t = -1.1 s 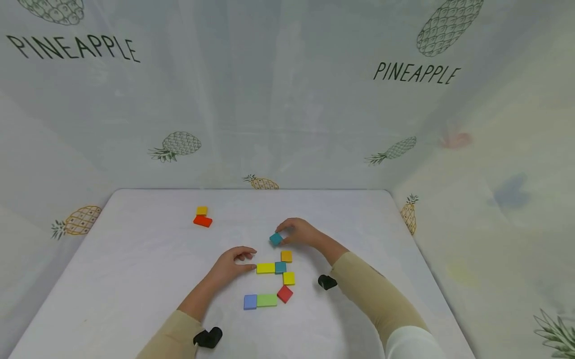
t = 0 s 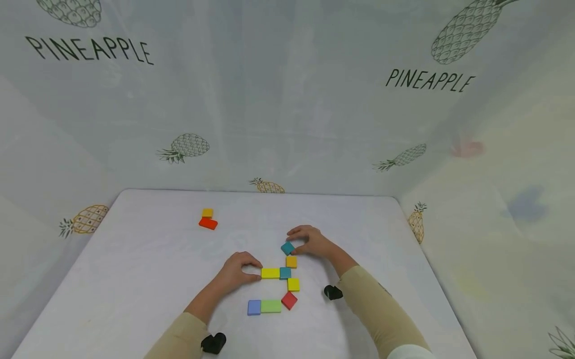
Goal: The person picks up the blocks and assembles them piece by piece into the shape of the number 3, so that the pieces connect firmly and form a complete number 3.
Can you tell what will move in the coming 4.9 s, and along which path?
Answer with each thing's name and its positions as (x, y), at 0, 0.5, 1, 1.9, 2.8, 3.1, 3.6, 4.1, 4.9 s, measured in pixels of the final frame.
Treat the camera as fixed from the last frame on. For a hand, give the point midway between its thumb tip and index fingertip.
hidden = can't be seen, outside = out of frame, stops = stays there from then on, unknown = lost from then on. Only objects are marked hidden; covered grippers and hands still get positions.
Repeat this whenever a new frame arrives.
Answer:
red-orange rectangular block: (208, 223) (208, 223) (208, 223) (208, 223) (208, 223) (208, 223) (209, 223) (210, 225) (223, 229)
left hand: (262, 276) (262, 276) (262, 276) (262, 275) (232, 239) (218, 229) (207, 226) (206, 227) (219, 233)

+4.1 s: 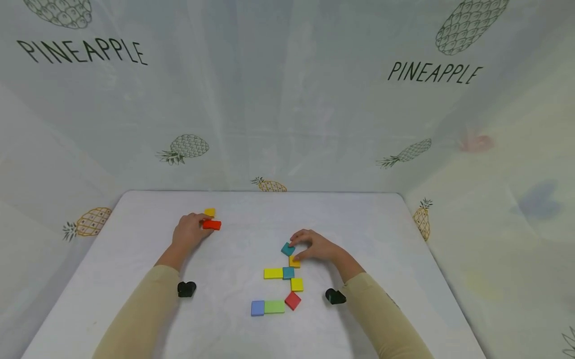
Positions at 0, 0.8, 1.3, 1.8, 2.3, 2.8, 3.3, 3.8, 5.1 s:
red-orange rectangular block: (212, 225) (225, 229) (246, 238) (262, 243) (272, 245) stops
left hand: (208, 228) (221, 233) (244, 242) (261, 247) (270, 250) (271, 251) (272, 250) (264, 244) (208, 220)

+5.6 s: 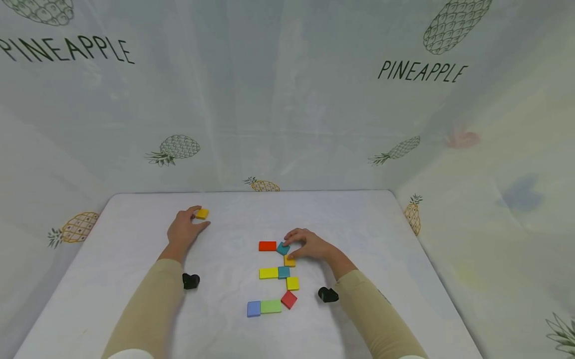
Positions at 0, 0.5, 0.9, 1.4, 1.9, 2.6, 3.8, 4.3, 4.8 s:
golden yellow square block: (202, 213) (203, 217) (207, 221) (225, 229) (240, 238) (249, 244) stops
left hand: (201, 217) (202, 220) (205, 224) (225, 233) (242, 243) (251, 249) stops

